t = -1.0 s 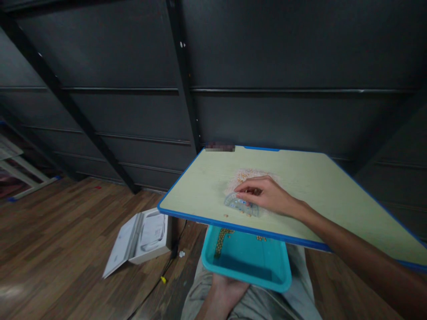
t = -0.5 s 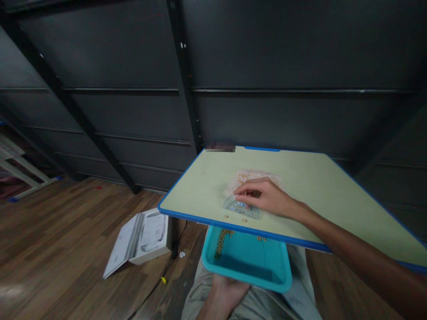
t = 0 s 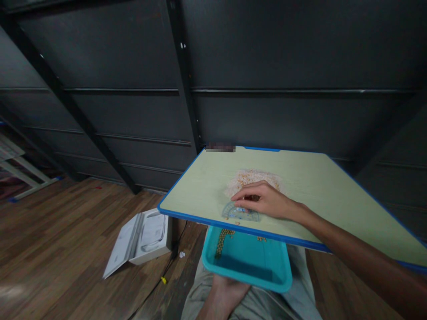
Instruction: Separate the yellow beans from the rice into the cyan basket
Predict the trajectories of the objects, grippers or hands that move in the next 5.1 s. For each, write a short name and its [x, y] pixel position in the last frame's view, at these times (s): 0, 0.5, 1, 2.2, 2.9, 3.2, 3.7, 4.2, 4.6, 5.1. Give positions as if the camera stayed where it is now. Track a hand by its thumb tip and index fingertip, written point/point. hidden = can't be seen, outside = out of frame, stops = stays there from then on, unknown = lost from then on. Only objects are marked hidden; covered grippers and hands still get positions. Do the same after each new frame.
clear plastic protractor: [241, 212] [241, 214] [240, 216] [241, 211] [243, 205] [246, 196] [248, 190] [248, 188] [247, 190] [246, 195]
right hand: [238, 206]/[232, 205] [238, 209]/[231, 207] [238, 210]/[231, 208] [238, 205]/[233, 202] [240, 198]/[236, 198] [244, 190]/[238, 189] [247, 184]/[241, 182] [247, 182]/[242, 180] [246, 183]/[240, 182] [243, 187]/[238, 188]

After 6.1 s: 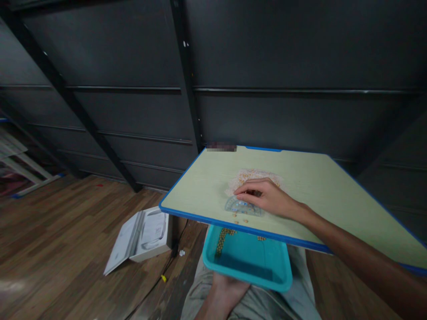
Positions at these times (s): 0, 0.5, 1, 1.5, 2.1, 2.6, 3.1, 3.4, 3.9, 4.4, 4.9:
clear plastic protractor: [244, 206] [242, 210] [241, 214] [243, 201] [244, 195] [243, 198] [243, 202] [242, 206] [241, 209] [241, 211] [242, 216]
right hand: [240, 196]/[233, 197] [239, 203]/[233, 203] [238, 207]/[233, 206] [241, 193]/[236, 192] [243, 187]/[239, 186] [241, 191]/[236, 190] [240, 193]/[234, 193] [240, 195]/[234, 195] [239, 201]/[233, 200] [239, 205]/[232, 204] [239, 207]/[233, 207]

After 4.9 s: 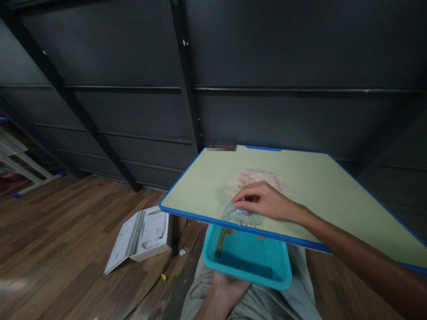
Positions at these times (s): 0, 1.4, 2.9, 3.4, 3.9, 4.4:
clear plastic protractor: [242, 215] [245, 197] [241, 204] [242, 199] [267, 160] [275, 158]
left hand: [229, 240]/[245, 237] [230, 242]/[244, 238] [232, 238]/[245, 235] [230, 240]/[245, 236] [232, 251]/[238, 240] unknown
right hand: [238, 206]/[233, 206] [243, 189]/[239, 188] [239, 197]/[232, 196] [241, 190]/[236, 188] [269, 155]/[268, 149] [279, 152]/[273, 149]

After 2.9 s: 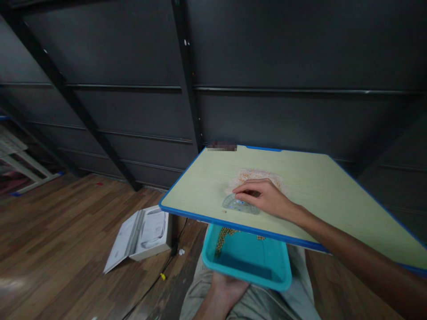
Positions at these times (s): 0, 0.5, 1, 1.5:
clear plastic protractor: [241, 204] [242, 199] [267, 161] [275, 158]
left hand: [231, 238]/[245, 236] [230, 240]/[245, 236] [231, 251]/[238, 240] unknown
right hand: [239, 197]/[232, 196] [241, 190]/[236, 189] [270, 156]/[268, 149] [279, 152]/[273, 149]

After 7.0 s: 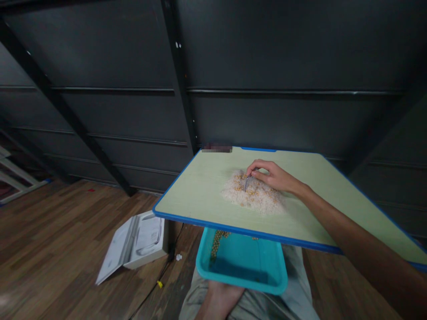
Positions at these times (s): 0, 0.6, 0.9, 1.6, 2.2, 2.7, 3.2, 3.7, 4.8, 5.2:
clear plastic protractor: [248, 181] [250, 180] [249, 178] [246, 181] [243, 187] [239, 192] [237, 198] [233, 205] [231, 215] [231, 213]
right hand: [252, 173]/[248, 177] [253, 172]/[249, 175] [251, 171]/[245, 171] [249, 177]/[241, 175] [246, 181]/[238, 177] [242, 187]/[234, 184] [238, 192]/[231, 188] [235, 198]/[226, 195] [231, 210]/[223, 206] [232, 206]/[224, 202]

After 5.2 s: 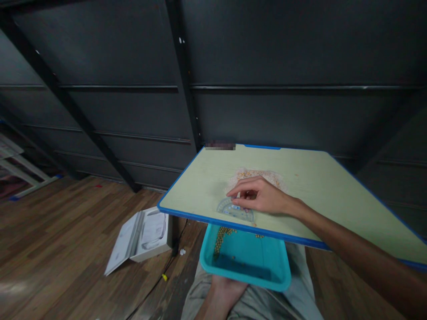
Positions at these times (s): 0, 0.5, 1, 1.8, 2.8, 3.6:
clear plastic protractor: [235, 210] [236, 212] [238, 210] [243, 192] [238, 201] [237, 215]
right hand: [235, 203]/[228, 199] [236, 206]/[229, 203] [236, 203]/[230, 202] [244, 184]/[235, 183] [239, 194]/[230, 192] [236, 208]/[229, 207]

